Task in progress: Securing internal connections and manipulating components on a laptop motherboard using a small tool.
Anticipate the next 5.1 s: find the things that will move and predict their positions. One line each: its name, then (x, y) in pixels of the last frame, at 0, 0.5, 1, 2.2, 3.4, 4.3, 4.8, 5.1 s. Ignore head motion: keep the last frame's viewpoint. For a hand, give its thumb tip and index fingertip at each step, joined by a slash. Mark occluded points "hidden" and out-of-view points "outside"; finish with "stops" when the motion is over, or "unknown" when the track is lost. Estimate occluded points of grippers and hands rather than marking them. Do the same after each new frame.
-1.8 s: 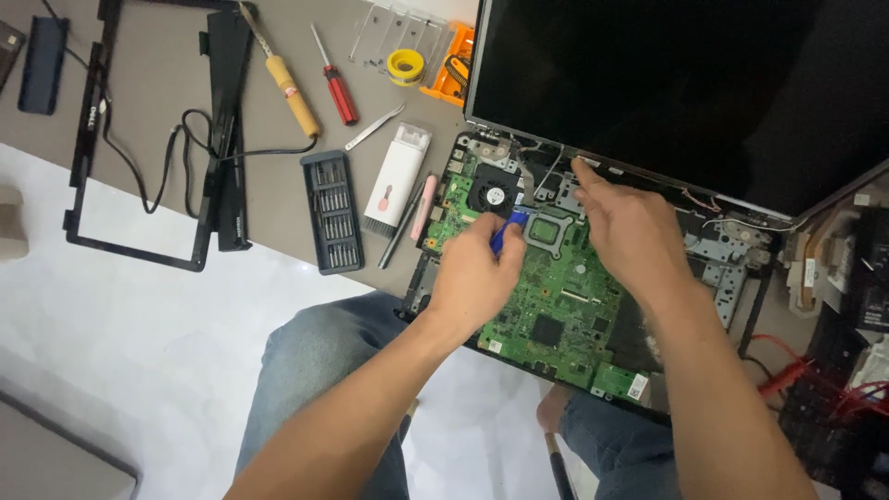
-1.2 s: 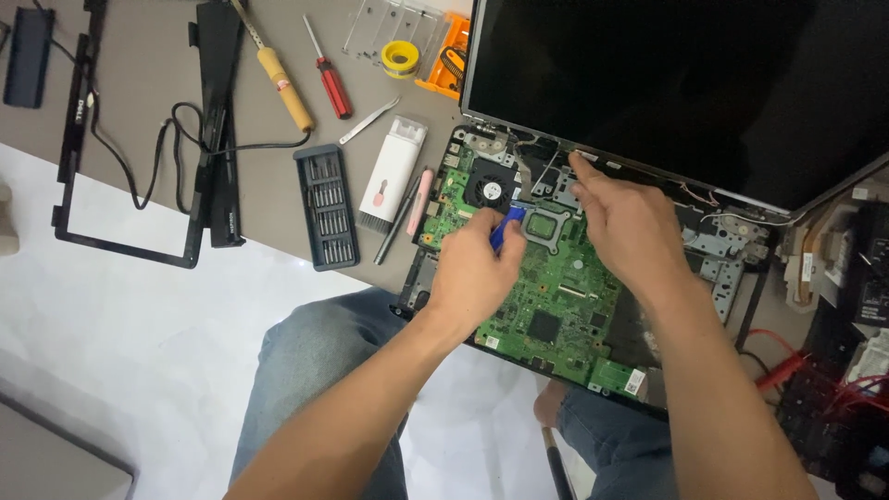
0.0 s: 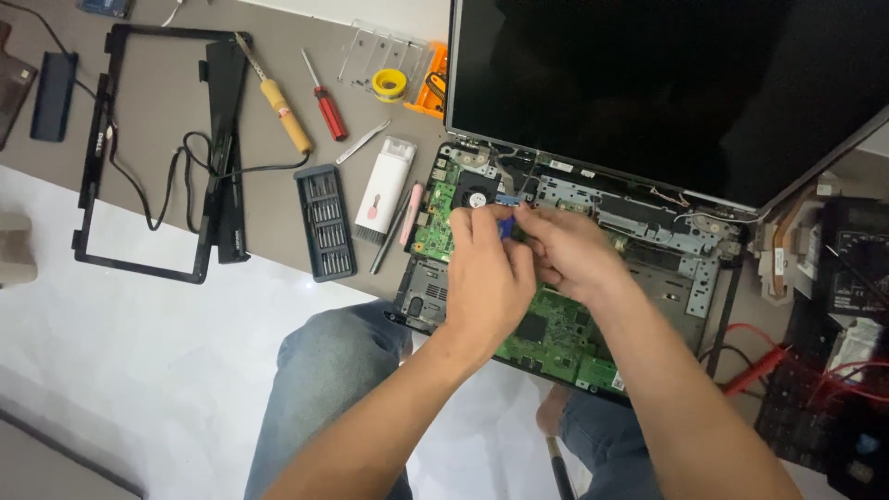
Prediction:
left hand: (508, 241)/(508, 217) (480, 231)/(508, 276) (514, 258)/(499, 225) (514, 237)/(499, 251) (493, 236)/(527, 239) (525, 249)/(497, 240) (506, 248)/(492, 228) (496, 234)/(480, 220)
right hand: (520, 206)/(514, 229) (515, 205)/(536, 222) (511, 211)/(519, 237) (519, 218)/(535, 237) (647, 249)/(648, 203) (623, 255)/(653, 196) (617, 256)/(655, 198) (614, 256)/(654, 196)

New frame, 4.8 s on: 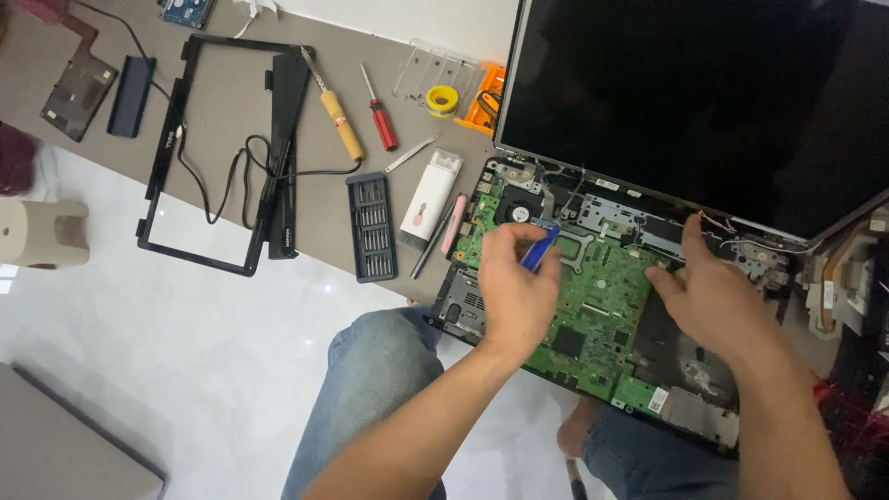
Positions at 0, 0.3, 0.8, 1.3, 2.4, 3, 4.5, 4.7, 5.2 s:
blue-handled screwdriver: (550, 235) (554, 229) (566, 227) (563, 221) (387, 114) (582, 248) (574, 263) (563, 273) (593, 278)
left hand: (550, 255)/(537, 235) (542, 241)/(527, 226) (584, 252)/(576, 221) (565, 257)/(575, 223) (383, 123)/(384, 111) (537, 257)/(548, 246) (541, 274)/(554, 257) (524, 266)/(536, 255) (564, 289)/(580, 308)
right hand: (657, 274)/(698, 220) (654, 273)/(698, 218) (654, 272)/(697, 219) (654, 271)/(697, 218) (649, 274)/(693, 214) (693, 219)/(664, 194) (678, 257)/(659, 238) (677, 265)/(659, 245) (721, 244)/(743, 195)

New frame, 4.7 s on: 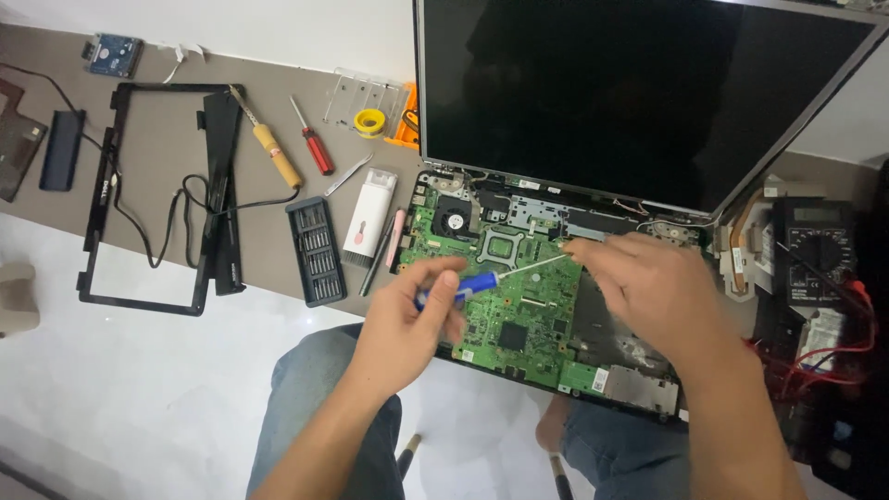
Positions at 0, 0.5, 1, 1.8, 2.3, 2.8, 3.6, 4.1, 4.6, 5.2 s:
blue-handled screwdriver: (489, 281) (523, 282) (553, 262) (551, 259) (554, 269) (560, 285) (551, 286) (536, 295) (535, 281) (548, 264)
left hand: (450, 279)/(465, 268) (497, 296)/(516, 312) (535, 271)/(537, 284) (535, 269)/(538, 284) (538, 278)/(542, 295) (544, 294)/(547, 308) (527, 299)/(533, 304) (507, 297)/(527, 321) (507, 285)/(529, 314) (524, 267)/(541, 299)
right hand: (592, 260)/(573, 244) (631, 236)/(642, 189) (622, 259)/(619, 207) (618, 263)/(614, 210) (609, 234)/(613, 212) (629, 220)/(612, 222) (634, 232)/(617, 229) (622, 258)/(600, 249) (620, 247)/(608, 210) (616, 248)/(606, 206)

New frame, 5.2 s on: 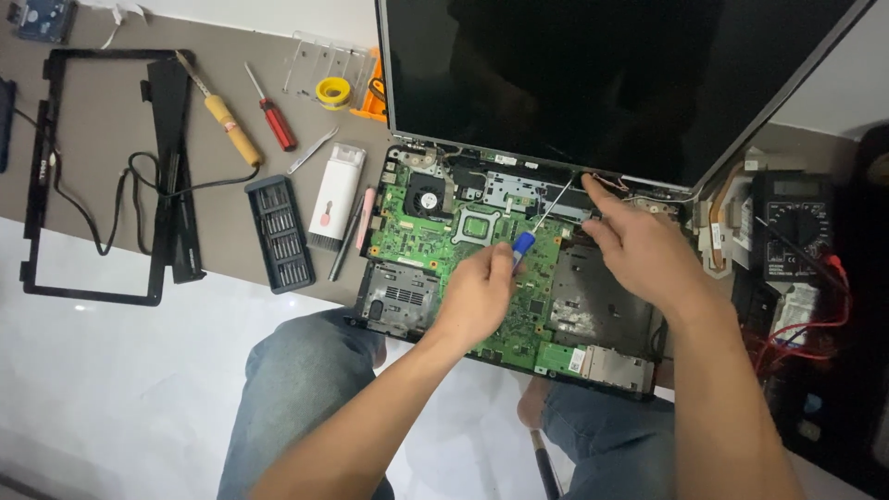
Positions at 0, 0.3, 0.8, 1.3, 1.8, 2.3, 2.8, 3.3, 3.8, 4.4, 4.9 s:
blue-handled screwdriver: (525, 242) (524, 237) (523, 232) (527, 233) (547, 238) (547, 232) (552, 231) (547, 232) (554, 229) (555, 229) (564, 224)
left hand: (500, 246)/(519, 279) (499, 239)/(522, 268) (497, 237)/(520, 265) (506, 237)/(520, 260) (523, 244)/(558, 268) (556, 243)/(546, 256) (566, 257)/(546, 239) (550, 244)/(546, 265) (577, 260)/(543, 239) (552, 257)/(547, 227) (601, 252)/(542, 216)
right hand: (595, 224)/(586, 179) (595, 228)/(586, 178) (591, 232)/(584, 177) (585, 233)/(581, 180) (583, 235)/(579, 175) (583, 213)/(572, 199) (554, 226)/(554, 250) (552, 211)/(562, 238) (555, 198)/(564, 222) (571, 182)/(567, 224) (561, 191)/(568, 202)

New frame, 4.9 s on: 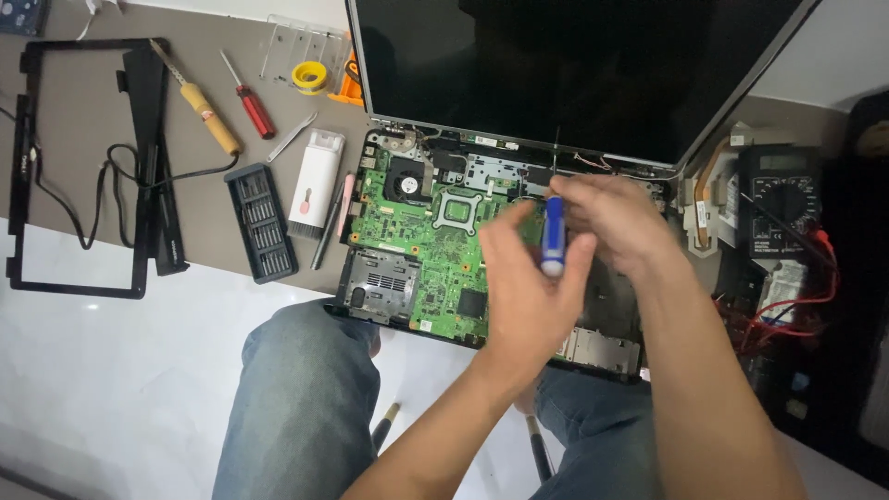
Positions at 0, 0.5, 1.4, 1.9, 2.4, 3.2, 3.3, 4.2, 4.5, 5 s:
left hand: (587, 236)/(529, 200) (567, 231)/(557, 240) (551, 229)/(584, 247) (546, 234)/(576, 250) (545, 234)/(577, 251) (541, 230)/(581, 244) (547, 232)/(580, 245) (566, 222)/(585, 241) (552, 227)/(579, 241) (556, 201)/(584, 231)
right hand: (552, 176)/(561, 188) (536, 176)/(548, 201) (540, 180)/(550, 201) (535, 180)/(553, 204) (538, 176)/(556, 200) (558, 175)/(541, 193) (554, 175)/(543, 198) (551, 174)/(557, 197) (563, 167)/(544, 190) (558, 160)/(562, 183)

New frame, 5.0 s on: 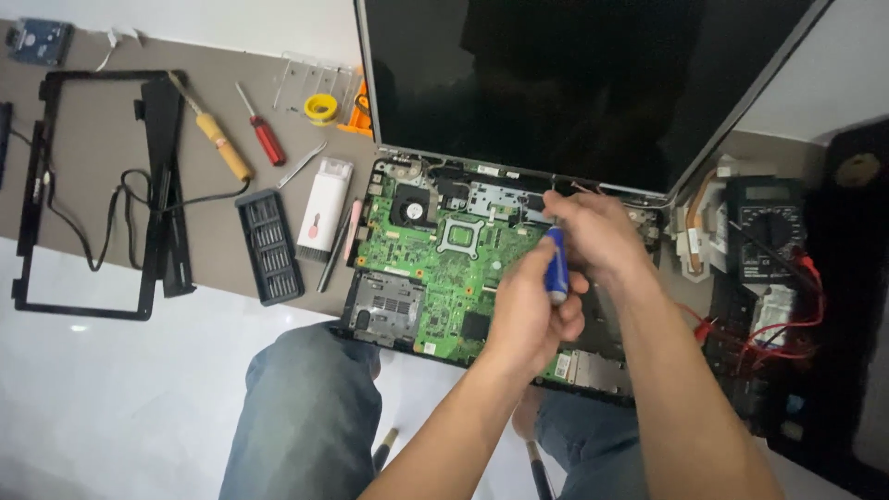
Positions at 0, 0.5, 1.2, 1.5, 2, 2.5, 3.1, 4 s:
blue-handled screwdriver: (554, 239) (547, 228) (553, 221) (549, 219) (548, 220) (484, 252) (280, 154) (287, 154)
left hand: (544, 230)/(571, 258) (553, 237)/(550, 252) (554, 218)/(571, 246) (560, 223)/(547, 240) (557, 237)/(547, 228) (480, 296)/(474, 247) (287, 175)/(272, 171) (398, 227)/(407, 229)
right hand: (545, 191)/(549, 212) (538, 190)/(541, 213) (544, 182)/(539, 204) (548, 178)/(537, 199) (547, 176)/(537, 198) (587, 191)/(566, 190) (542, 238)/(535, 250) (467, 294)/(480, 302)

